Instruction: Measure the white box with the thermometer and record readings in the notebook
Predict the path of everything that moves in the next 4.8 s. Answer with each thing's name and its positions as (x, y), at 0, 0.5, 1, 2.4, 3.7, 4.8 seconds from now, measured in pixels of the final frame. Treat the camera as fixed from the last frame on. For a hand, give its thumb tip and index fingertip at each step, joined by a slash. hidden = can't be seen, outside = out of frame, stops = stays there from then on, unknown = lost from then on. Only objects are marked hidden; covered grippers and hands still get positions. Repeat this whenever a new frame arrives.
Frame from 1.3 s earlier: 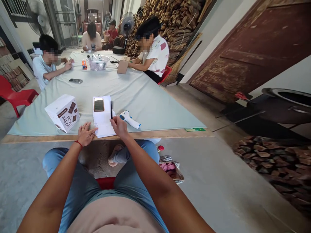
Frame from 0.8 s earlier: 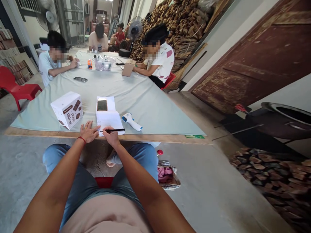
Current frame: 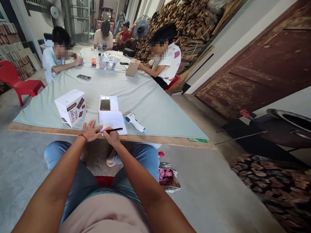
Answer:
black pen: (112, 130) (113, 130) (113, 130) (114, 130) (114, 130) (113, 119)
left hand: (100, 133)/(102, 126) (100, 130)/(101, 126) (100, 131)/(101, 126) (100, 130)/(101, 126) (100, 131)/(101, 126) (75, 118)/(57, 111)
right hand: (104, 132)/(103, 132) (104, 132)/(103, 132) (104, 132)/(103, 133) (105, 132)/(105, 132) (106, 132)/(106, 133) (120, 122)/(120, 119)

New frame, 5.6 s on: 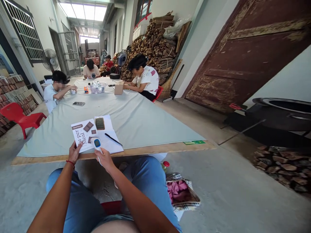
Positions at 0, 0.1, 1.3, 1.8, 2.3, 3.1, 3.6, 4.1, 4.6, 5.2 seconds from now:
white Super Meal box: (85, 135) (84, 134) (81, 134) (66, 126) (72, 124) (79, 120) stops
white and blue infrared thermometer: (98, 146) (96, 145) (112, 138) (124, 128) stops
black pen: (114, 139) (114, 139) (114, 139) (114, 139) (114, 139) (127, 131) (117, 133) (114, 134) (111, 137) (113, 132)
left hand: (82, 142)/(82, 140) (83, 143)/(82, 140) (80, 142)/(76, 140) (72, 135)/(62, 134) unknown
right hand: (94, 149)/(96, 154) (93, 149)/(96, 154) (108, 141)/(108, 140) (122, 131)/(121, 130) (125, 132)/(127, 128) (121, 130)/(121, 132) (114, 135)/(114, 133) (111, 137)/(110, 135) (109, 138)/(108, 136) (107, 133)/(107, 134)

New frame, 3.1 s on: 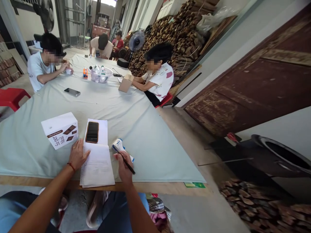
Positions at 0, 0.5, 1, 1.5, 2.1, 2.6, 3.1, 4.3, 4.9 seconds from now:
black pen: (124, 160) (111, 152) (106, 152) (102, 156) (105, 150) stops
left hand: (89, 150)/(84, 140) (89, 152)/(83, 138) (91, 154)/(89, 142) (97, 162)/(97, 153) (97, 164)/(97, 155) (96, 163)/(95, 153) stops
right hand: (118, 154)/(116, 153) (107, 151)/(106, 147) (101, 154)/(101, 150) (99, 154)/(98, 150) (99, 147)/(98, 147) stops

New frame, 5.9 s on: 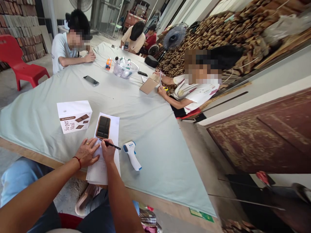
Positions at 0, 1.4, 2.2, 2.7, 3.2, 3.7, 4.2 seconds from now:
white Super Meal box: (74, 116) (74, 116) (74, 116) (75, 119) (75, 122) (76, 122) (71, 119)
white and blue infrared thermometer: (132, 155) (132, 155) (129, 149) (111, 147) (87, 130) (87, 129) (95, 130)
left hand: (98, 155)/(100, 145) (98, 155)/(100, 146) (95, 150)/(96, 150) unknown
right hand: (104, 141)/(103, 141) (105, 141)/(104, 142) (126, 149)/(128, 143) (108, 148)/(108, 144) (82, 132)/(80, 133) (81, 131)/(79, 131) (90, 134)/(88, 133)

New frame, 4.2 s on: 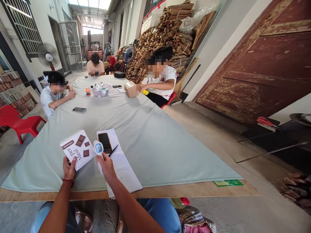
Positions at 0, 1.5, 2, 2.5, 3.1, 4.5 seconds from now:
white and blue infrared thermometer: (99, 151) (137, 161) stops
black pen: (113, 151) (111, 157) (110, 157) (113, 157) (118, 157) (115, 158)
right hand: (96, 155)/(95, 156) (119, 153)/(116, 152) (120, 153)/(118, 153) unknown

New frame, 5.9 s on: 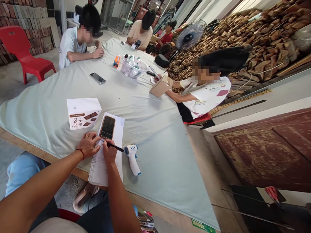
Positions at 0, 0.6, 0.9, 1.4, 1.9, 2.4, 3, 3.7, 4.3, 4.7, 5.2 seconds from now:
white Super Meal box: (83, 113) (83, 113) (83, 113) (83, 113) (80, 112) (85, 123) (84, 123) (78, 116) (79, 112) stops
white and blue infrared thermometer: (133, 159) (133, 159) (133, 159) (130, 153) (124, 149) (90, 146) (89, 144) (108, 145) (129, 149) (128, 149) (131, 155)
black pen: (114, 146) (116, 152) (112, 151) (106, 155) (106, 155) (106, 155) (106, 155) (106, 155) (106, 155) (106, 155) (104, 152)
left hand: (99, 146)/(100, 140) (99, 146)/(100, 140) (98, 146)/(100, 140) (91, 137)/(90, 138) (79, 122)/(70, 113) (77, 128)/(75, 123) (76, 128)/(77, 124) (75, 127)/(69, 120) (76, 125)/(68, 116) (92, 142)/(93, 140) (98, 146)/(100, 139)
right hand: (106, 141)/(105, 142) (109, 141)/(108, 141) (117, 143)/(116, 136) (124, 153)/(126, 145) (116, 149)/(117, 143) (87, 146)/(87, 152) (86, 145)/(87, 150) (104, 149)/(102, 146) (126, 152)/(126, 148) (124, 150)/(128, 145) (111, 142)/(107, 140)

